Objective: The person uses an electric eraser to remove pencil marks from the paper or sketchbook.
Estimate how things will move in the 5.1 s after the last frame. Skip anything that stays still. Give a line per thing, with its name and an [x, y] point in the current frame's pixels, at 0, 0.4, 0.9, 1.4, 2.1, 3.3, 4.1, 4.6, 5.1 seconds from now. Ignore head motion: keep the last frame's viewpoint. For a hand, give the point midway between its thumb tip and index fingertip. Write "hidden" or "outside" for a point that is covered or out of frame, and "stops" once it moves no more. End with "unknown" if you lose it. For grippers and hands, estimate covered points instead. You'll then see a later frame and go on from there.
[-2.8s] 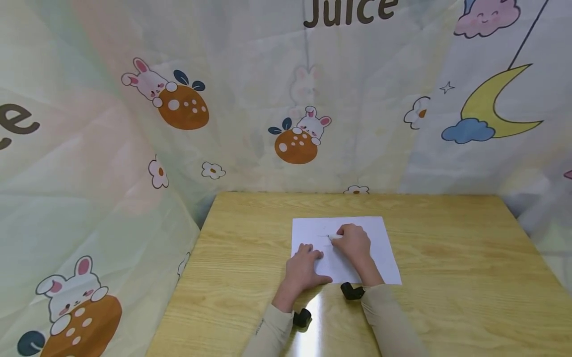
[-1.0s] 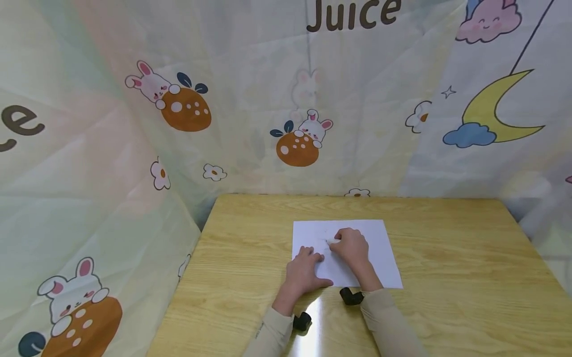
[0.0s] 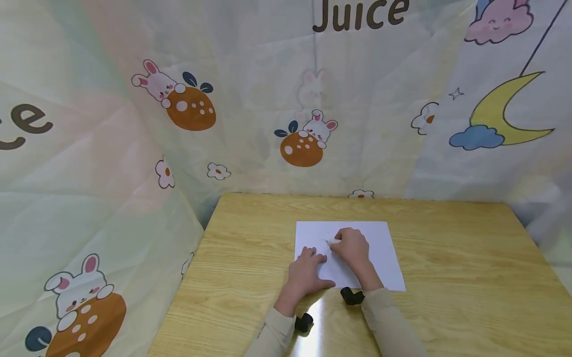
white electric eraser: [335, 242] [336, 241] [335, 243] [333, 240] [332, 239] [332, 242] [359, 247] [382, 263] [380, 262]
right hand: [337, 245] [338, 245] [337, 245] [336, 244] [335, 244] [333, 244] [360, 250] [385, 267] [383, 265]

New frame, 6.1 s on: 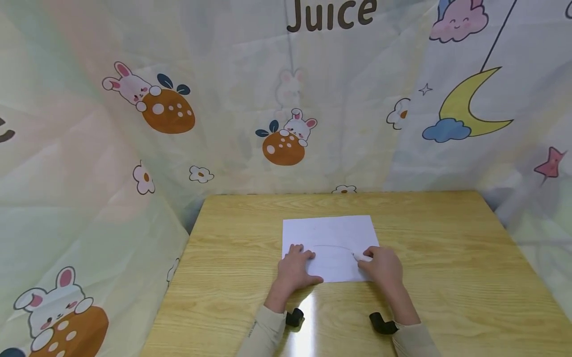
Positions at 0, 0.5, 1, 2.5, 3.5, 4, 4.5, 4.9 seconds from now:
white electric eraser: [363, 258] [361, 254] [362, 254] [358, 255] [356, 252] stops

